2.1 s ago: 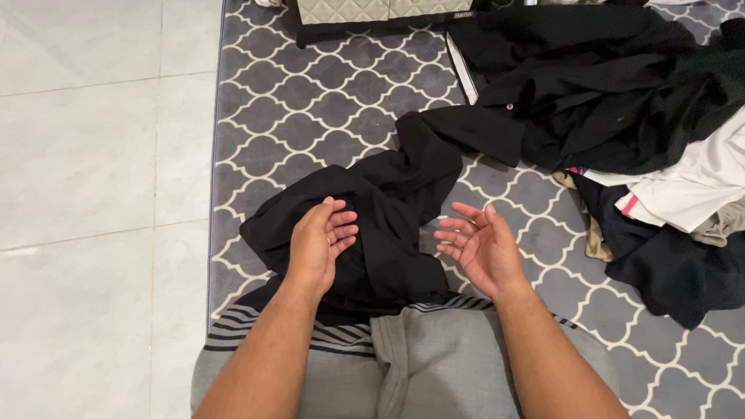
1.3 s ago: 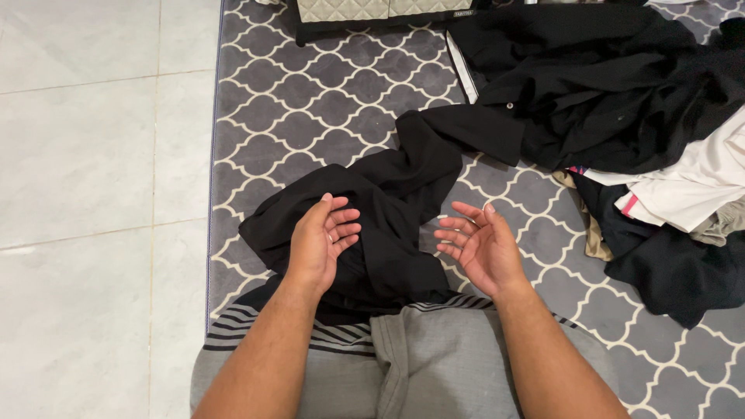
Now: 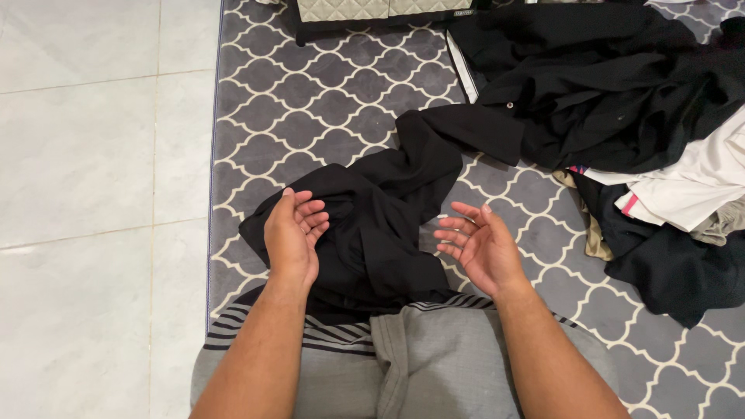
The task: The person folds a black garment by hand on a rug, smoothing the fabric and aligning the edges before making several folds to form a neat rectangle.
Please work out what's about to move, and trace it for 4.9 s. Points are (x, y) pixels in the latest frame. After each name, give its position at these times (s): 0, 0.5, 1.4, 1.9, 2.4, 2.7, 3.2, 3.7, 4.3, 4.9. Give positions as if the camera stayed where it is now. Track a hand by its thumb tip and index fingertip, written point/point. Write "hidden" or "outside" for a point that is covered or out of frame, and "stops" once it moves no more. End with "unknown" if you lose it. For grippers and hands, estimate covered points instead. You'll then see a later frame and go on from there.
black trousers: (375, 214) (369, 214) (377, 210) (380, 212) (378, 215) (378, 213) (384, 203) (393, 227) (376, 207) (382, 200)
left hand: (287, 193)/(309, 195) (337, 223)/(324, 198) (318, 188)/(321, 188) (375, 263)/(367, 228) (367, 264)/(368, 251) (383, 284)/(373, 218) (373, 234)/(387, 210) (404, 307)/(414, 287) (319, 216)/(319, 224) (304, 189)/(313, 189)
right hand: (486, 205)/(453, 208) (432, 239)/(428, 231) (561, 209)/(570, 205) (444, 237)/(455, 207) (416, 276)/(418, 251) (418, 274)/(421, 253) (421, 264)/(425, 233) (508, 192)/(486, 186) (503, 197)/(521, 174) (477, 205)/(483, 194)

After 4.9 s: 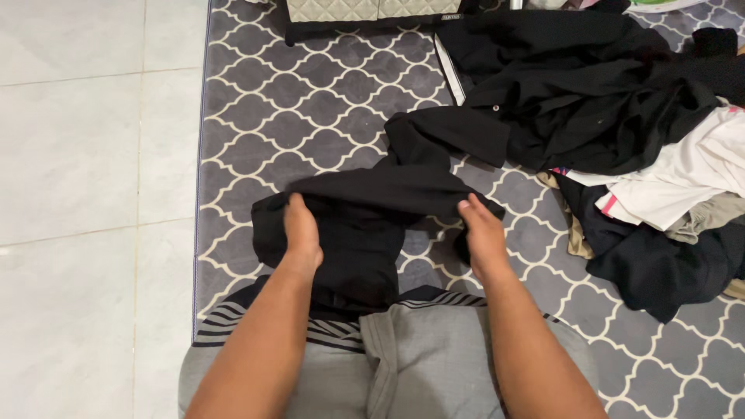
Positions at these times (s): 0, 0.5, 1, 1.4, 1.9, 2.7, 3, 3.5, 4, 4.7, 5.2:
black trousers: (372, 198) (283, 152) (307, 165) (332, 178) (325, 178) (335, 163) (303, 169) (347, 162) (331, 177) (314, 183) (331, 189)
left hand: (294, 186)/(303, 187) (243, 178)/(213, 147) (248, 187)/(205, 173) (291, 210)/(232, 218) (288, 206)/(296, 207) (220, 179)/(216, 167) (217, 188)/(227, 186) (205, 177)/(208, 162) (257, 211)/(252, 219) (196, 219)/(182, 226) (198, 197)/(204, 191)
right hand: (465, 204)/(471, 193) (450, 209)/(480, 172) (498, 200)/(501, 183) (508, 223)/(536, 208) (513, 213)/(507, 208) (576, 206)/(568, 189) (556, 216)/(551, 211) (561, 205)/(558, 199) (487, 220)/(490, 224) (494, 224)/(491, 227) (553, 219)/(550, 214)

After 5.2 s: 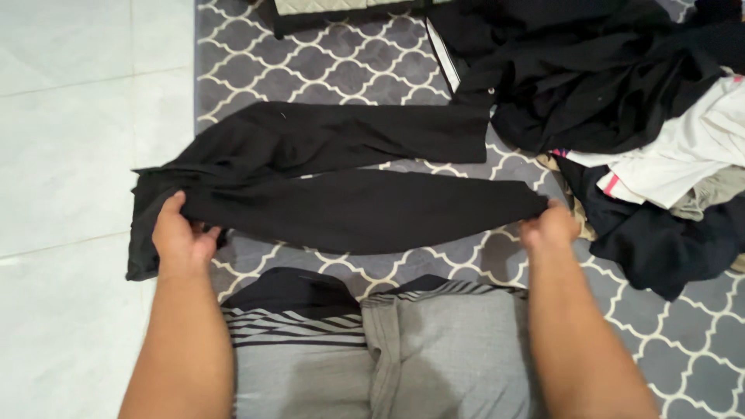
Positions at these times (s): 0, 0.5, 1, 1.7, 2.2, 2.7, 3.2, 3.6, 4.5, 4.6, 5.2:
black trousers: (320, 180) (326, 150) (312, 187) (313, 181) (313, 188) stops
left hand: (181, 197)/(188, 191) (150, 198)/(154, 174) (221, 264)/(197, 298) (293, 167)/(294, 149) (291, 162)/(285, 158) (329, 210)/(325, 179) (303, 285)/(292, 242) (377, 264)/(360, 222) (349, 265)/(311, 220) (348, 266)/(311, 220) (340, 254)/(311, 215)
right hand: (551, 198)/(547, 194) (603, 168)/(606, 159) (553, 234)/(558, 231) (478, 197)/(484, 185) (480, 181)/(480, 185) (420, 212)/(421, 185) (455, 256)/(458, 204) (401, 249)/(397, 201) (411, 248)/(417, 202) (422, 242)/(435, 196) (422, 236)/(438, 193)

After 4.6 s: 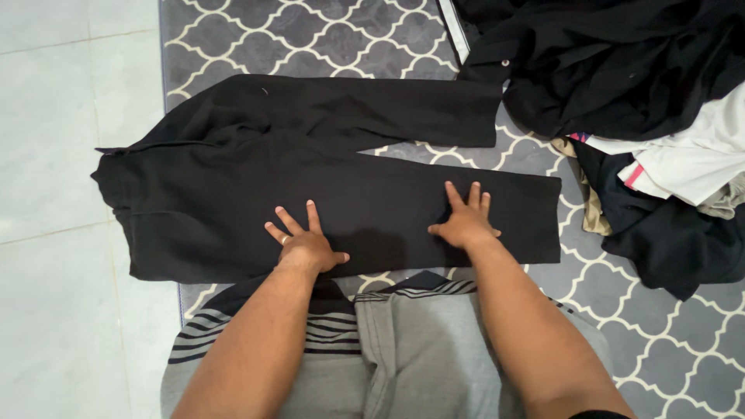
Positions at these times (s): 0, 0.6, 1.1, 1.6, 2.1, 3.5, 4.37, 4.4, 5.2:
black trousers: (309, 175) (309, 175) (309, 175) (310, 177) (278, 183) (329, 202) (372, 197) (383, 197) (397, 198)
left hand: (348, 258)/(307, 205) (339, 246)/(307, 200) (359, 236)/(331, 197) (362, 239)/(340, 203) (324, 159)/(328, 169) (165, 198)/(119, 193) (359, 245)/(372, 219) (373, 257)/(390, 235) (385, 283)/(351, 274)
right hand: (429, 234)/(446, 183) (430, 226)/(450, 179) (434, 197)/(452, 167) (470, 113)/(508, 105) (421, 174)/(418, 148) (526, 191)/(537, 187) (488, 194)/(504, 174) (483, 193)/(497, 174) (444, 187)/(470, 153)

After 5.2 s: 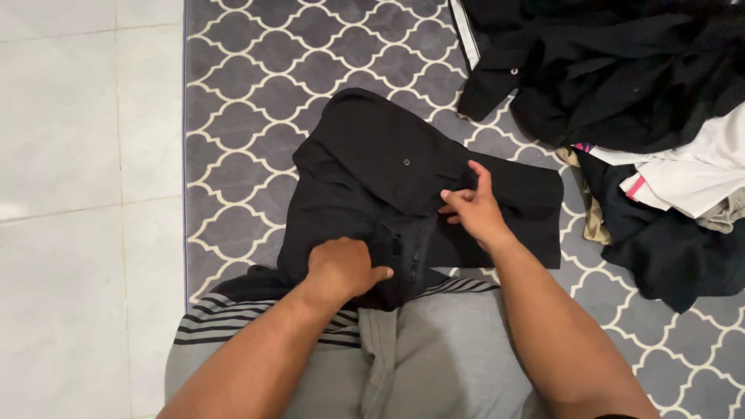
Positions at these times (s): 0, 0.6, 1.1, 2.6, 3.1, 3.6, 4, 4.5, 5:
black trousers: (402, 200) (392, 201) (395, 198) (657, 239) (435, 126) (445, 177) (437, 181) stops
left hand: (388, 277)/(355, 269) (412, 285)/(425, 253) (408, 295)/(435, 248) (421, 211)/(432, 174) (271, 164)/(256, 145) (330, 252)/(335, 210) (409, 260)/(396, 181) (369, 203)/(366, 171) (386, 219)/(392, 182)
right hand: (445, 194)/(469, 165) (484, 180)/(482, 156) (459, 195)/(481, 175) outside outside (494, 188)/(506, 169) (464, 198)/(445, 172) (445, 193)/(423, 171) (401, 219)/(401, 192)

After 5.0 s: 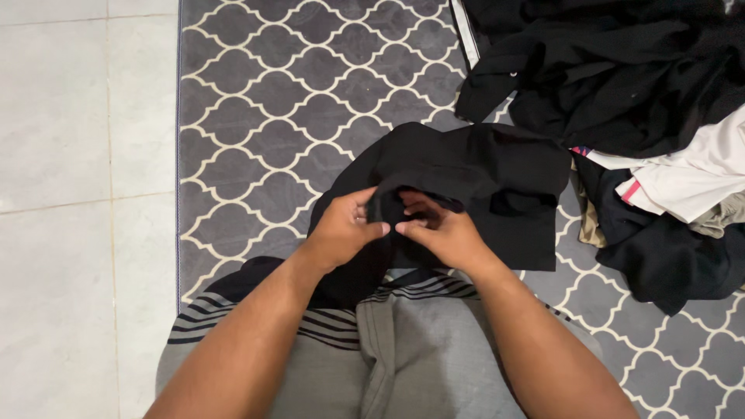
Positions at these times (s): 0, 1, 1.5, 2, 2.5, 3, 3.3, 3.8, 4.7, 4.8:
black trousers: (436, 186) (431, 189) (430, 189) (435, 188) (436, 189) (364, 187) (374, 193) (379, 185) (385, 190) (389, 194)
left hand: (388, 228)/(394, 190) (364, 199)/(365, 183) (396, 242)/(392, 199) (380, 230)/(401, 204) (387, 226)/(372, 170) (189, 156)/(186, 152) (199, 205)/(202, 213) (251, 245)/(233, 227) (279, 247)/(282, 216) (283, 250)/(284, 215)
right hand: (402, 227)/(402, 200) (402, 222)/(408, 214) (402, 218)/(420, 217) (413, 209)/(422, 212) (407, 211)/(406, 211) (422, 244)/(424, 224) (453, 222)/(467, 214) (541, 228)/(552, 235) (437, 252)/(425, 227) (438, 250)/(427, 225)

